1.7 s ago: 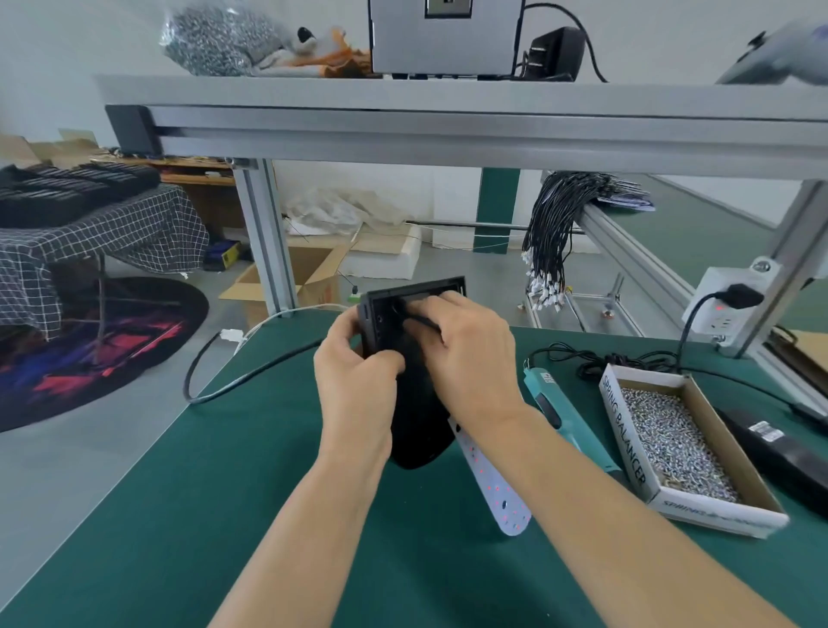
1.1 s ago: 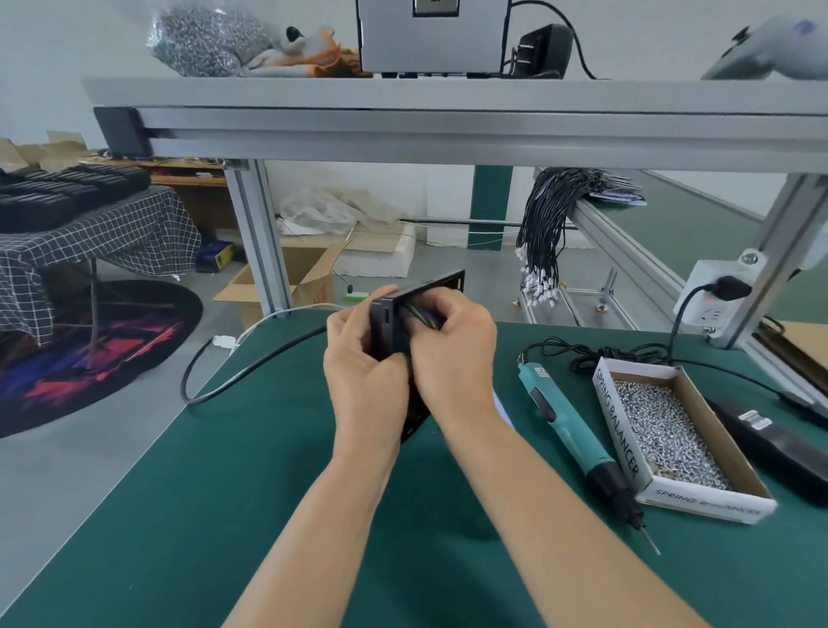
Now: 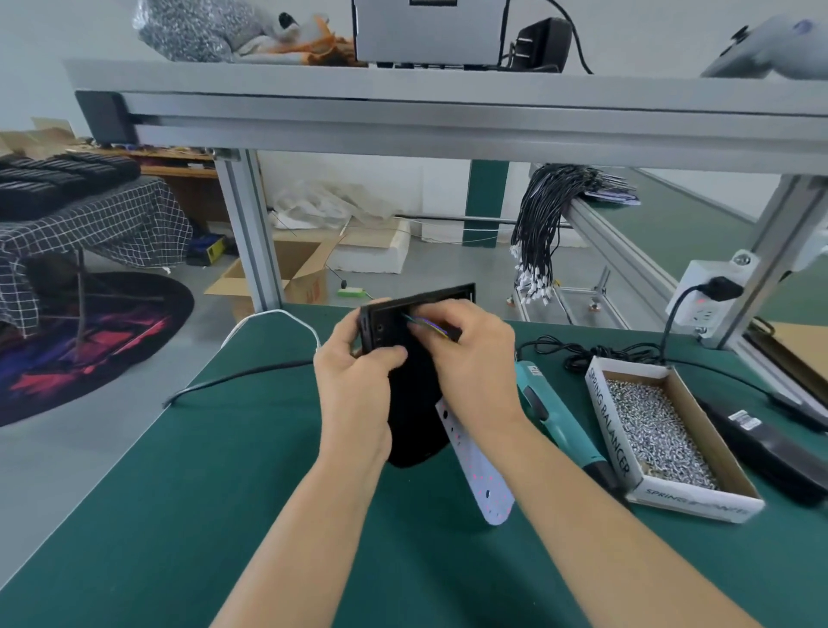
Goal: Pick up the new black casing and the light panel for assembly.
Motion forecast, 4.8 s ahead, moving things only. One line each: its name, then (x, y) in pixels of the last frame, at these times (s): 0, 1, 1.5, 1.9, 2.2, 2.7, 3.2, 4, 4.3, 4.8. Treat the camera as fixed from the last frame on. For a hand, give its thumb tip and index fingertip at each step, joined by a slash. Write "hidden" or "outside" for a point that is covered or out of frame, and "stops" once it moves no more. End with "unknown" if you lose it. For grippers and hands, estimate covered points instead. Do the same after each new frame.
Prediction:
black plastic lamp casing: (414, 382) (409, 381) (469, 414) (419, 429) (429, 422) (447, 423) (439, 397) (450, 409) (443, 417) (440, 425)
white LED light panel with cable: (476, 466) (462, 478) (481, 485) (470, 466) (481, 490) (440, 411) (440, 401) (447, 413) (446, 418) (442, 425)
left hand: (400, 358)/(399, 314) (397, 365)/(398, 333) (445, 394)/(458, 352) (405, 388)/(410, 364) (411, 385)/(418, 366) (368, 331)/(414, 346) (375, 314)/(417, 343) (405, 319)/(437, 344) (427, 337)/(420, 365) (436, 349)/(431, 353)
right hand: (411, 324)/(402, 314) (453, 327)/(436, 372) (439, 339)/(442, 360) (497, 337)/(488, 362) (498, 454)/(508, 445) (486, 392)/(481, 399) (485, 393)/(483, 403) (477, 365)/(469, 370) (465, 365)/(465, 371) (469, 367)/(467, 384)

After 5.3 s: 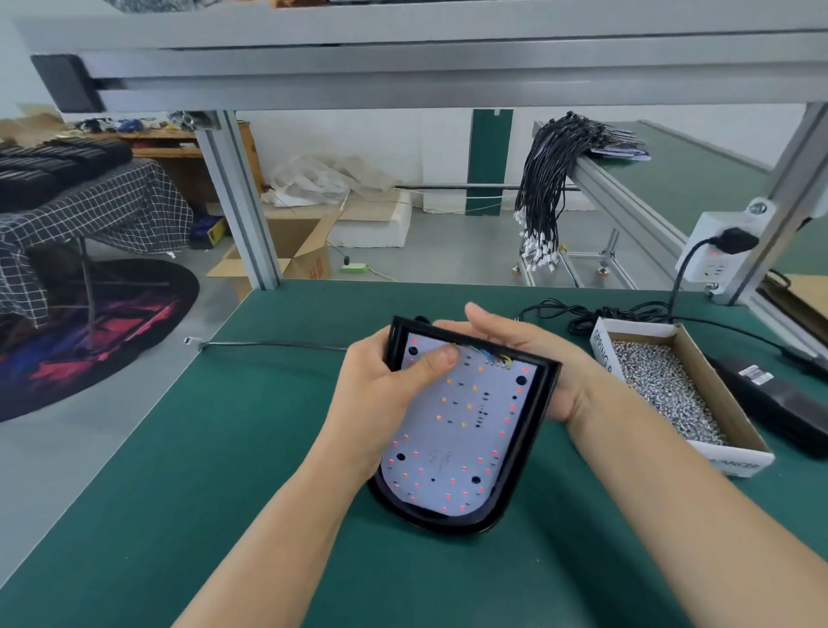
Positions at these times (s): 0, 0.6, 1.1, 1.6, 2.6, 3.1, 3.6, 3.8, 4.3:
black plastic lamp casing: (459, 425) (455, 412) (451, 413) (471, 427) (495, 438) (509, 444) (511, 445) (500, 447) (476, 439)
white LED light panel with cable: (457, 425) (452, 413) (449, 415) (467, 426) (487, 438) (503, 442) (508, 447) (496, 448) (480, 440)
left hand: (457, 352)/(459, 339) (434, 319)/(435, 327) (422, 329)/(434, 314) (456, 379)/(471, 341) (465, 426)/(493, 363) (489, 417)/(494, 386) (481, 417)/(493, 382) (478, 418)/(467, 389) (456, 421)/(446, 365)
right hand: (466, 305)/(426, 336) (471, 304)/(444, 299) (474, 303)/(473, 295) (470, 323)/(469, 311) (475, 297)/(492, 315) (543, 367)/(554, 370) (506, 347)/(477, 353) (504, 357)/(496, 386) (496, 340)/(499, 367)

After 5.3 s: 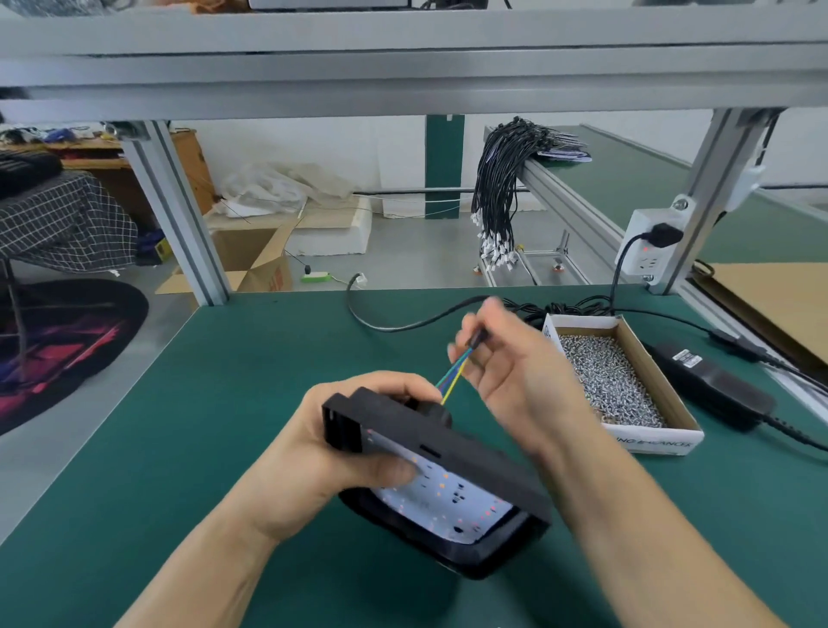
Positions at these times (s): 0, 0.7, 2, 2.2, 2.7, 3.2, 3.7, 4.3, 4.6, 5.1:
black plastic lamp casing: (437, 482) (403, 458) (412, 476) (411, 478) (413, 463) (411, 468) (398, 448) (396, 438) (378, 433) (383, 441)
white LED light panel with cable: (437, 495) (395, 474) (400, 496) (399, 499) (401, 471) (397, 482) (393, 451) (394, 440) (378, 438) (378, 444)
left hand: (416, 477)/(435, 409) (384, 455)/(411, 372) (392, 469)/(403, 418) (393, 471)/(405, 417) (395, 460)/(372, 382) (402, 459)/(391, 389) (382, 444)/(363, 364) (386, 432)/(368, 349) (367, 447)/(359, 355) (391, 402)/(387, 347)
right hand: (483, 296)/(479, 314) (446, 366)/(448, 357) (433, 403)/(404, 395) (432, 403)/(404, 398) (431, 399)/(401, 393) (412, 386)/(392, 395) (407, 379)/(381, 375) (395, 383)/(379, 366) (368, 364)/(381, 373) (376, 394)/(359, 350)

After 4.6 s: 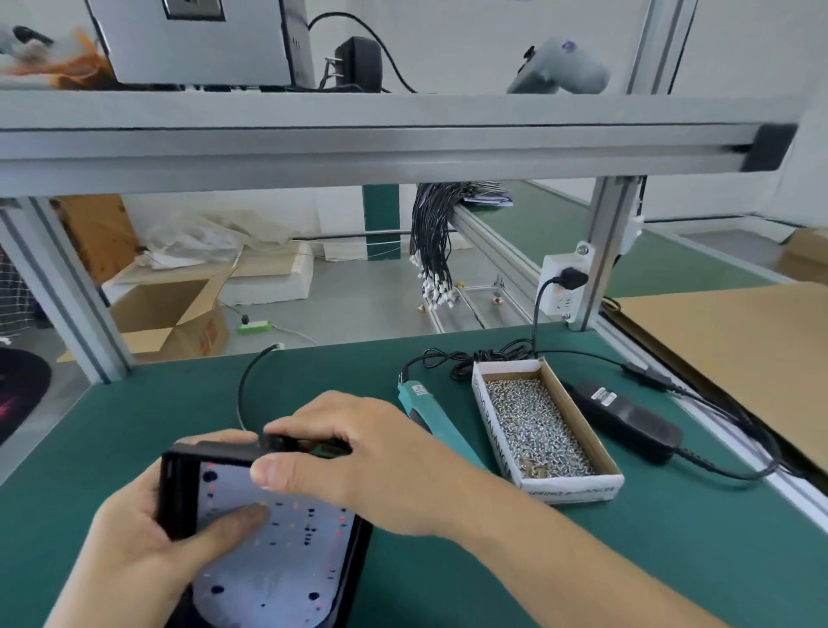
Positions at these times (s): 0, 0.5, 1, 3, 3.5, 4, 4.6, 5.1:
black plastic lamp casing: (272, 544) (276, 556) (249, 576) hidden hidden outside outside (299, 561)
white LED light panel with cable: (272, 550) (271, 560) (260, 590) hidden hidden (180, 613) outside (304, 559)
left hand: (266, 557)/(249, 451) (285, 504)/(281, 438) (233, 564)/(242, 469) unknown
right hand: (251, 467)/(277, 467) (268, 496)/(250, 444) outside/(247, 473) (171, 462)/(154, 475) (197, 513)/(159, 507) (206, 535)/(176, 522) (246, 518)/(230, 520) (373, 364)/(331, 389)

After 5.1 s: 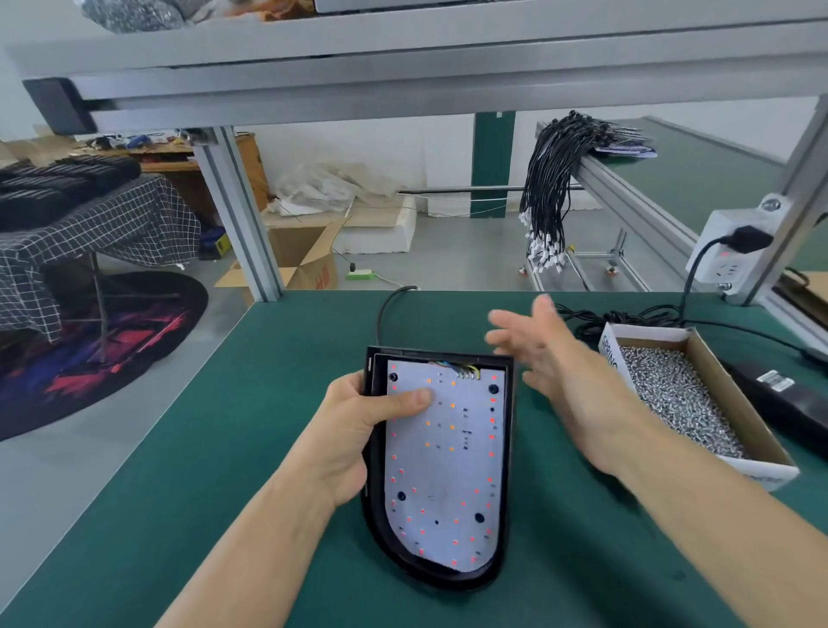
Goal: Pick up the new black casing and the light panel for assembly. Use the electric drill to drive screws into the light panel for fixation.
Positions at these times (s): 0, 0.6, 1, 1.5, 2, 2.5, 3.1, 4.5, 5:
black plastic lamp casing: (439, 466) (459, 463) (472, 466) (493, 469) (482, 432) stops
white LED light panel with cable: (442, 466) (463, 466) (474, 470) (491, 472) (479, 423) stops
teal electric screwdriver: (547, 354) (547, 354) (577, 403) outside outside outside outside outside outside
left hand: (437, 414)/(439, 387) (430, 403)/(425, 397) (449, 397)/(445, 397) (484, 425)/(441, 378) (689, 408)/(693, 417) (671, 418)/(670, 433) (651, 410)/(665, 429) (585, 402)/(584, 386) (586, 405)/(593, 392)
right hand: (525, 300)/(474, 322) (494, 358)/(493, 382) (563, 424)/(586, 408) (765, 261)/(788, 267) outside outside outside (805, 221)/outside (775, 228)/(816, 271)

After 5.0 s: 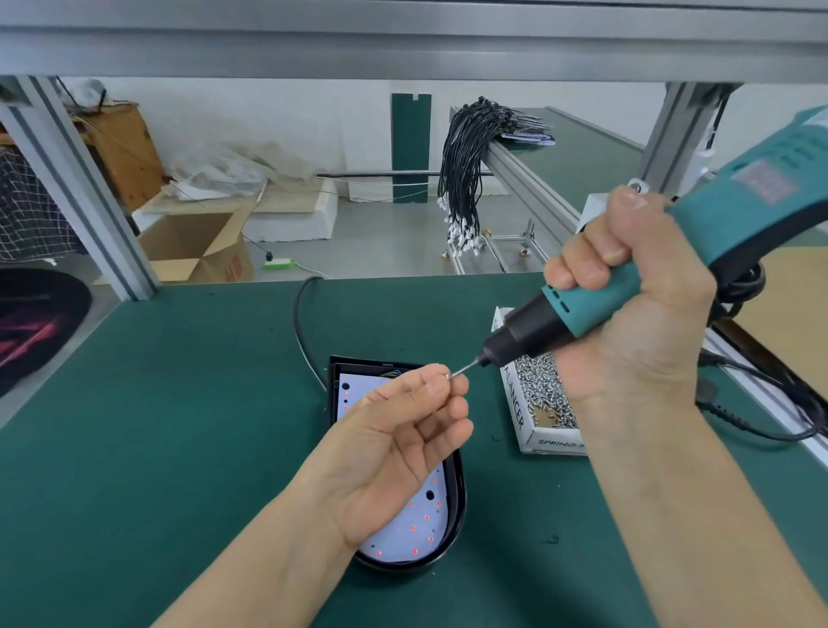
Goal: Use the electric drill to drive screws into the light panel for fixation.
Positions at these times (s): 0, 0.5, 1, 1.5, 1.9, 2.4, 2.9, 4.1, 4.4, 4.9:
black plastic lamp casing: (414, 499) (414, 499) (414, 499) (414, 499) (364, 460) (365, 457) (379, 461) (380, 463) (391, 445) (369, 406)
white LED light panel with cable: (414, 511) (414, 511) (414, 511) (414, 511) (369, 465) (366, 460) (373, 465) (375, 466) (392, 450) (370, 406)
teal electric screwdriver: (679, 243) (668, 251) (655, 273) (648, 279) (627, 292) (591, 292) (558, 287) (518, 280) (592, 267) (738, 262)
small silver screw: (448, 377) (442, 371) (434, 363) (430, 363) (436, 392) (440, 388) (421, 400) hidden hidden hidden
left hand: (452, 392)/(459, 379) (449, 380)/(453, 372) (438, 378)/(448, 366) (443, 384)/(441, 358) (344, 367)/(304, 329) (377, 416)/(336, 370) (373, 422)/(378, 392) (377, 421)/(371, 402) (374, 407)/(368, 383) (563, 381)/(566, 390)
right hand: (603, 205)/(636, 247) (595, 208)/(631, 253) (581, 232)/(613, 275) (579, 234)/(609, 275) (543, 267)/(577, 300) (529, 268)/(557, 296) (483, 284)/(513, 309) (463, 358)/(463, 322) (603, 232)/(574, 246) (768, 192)/(740, 236)

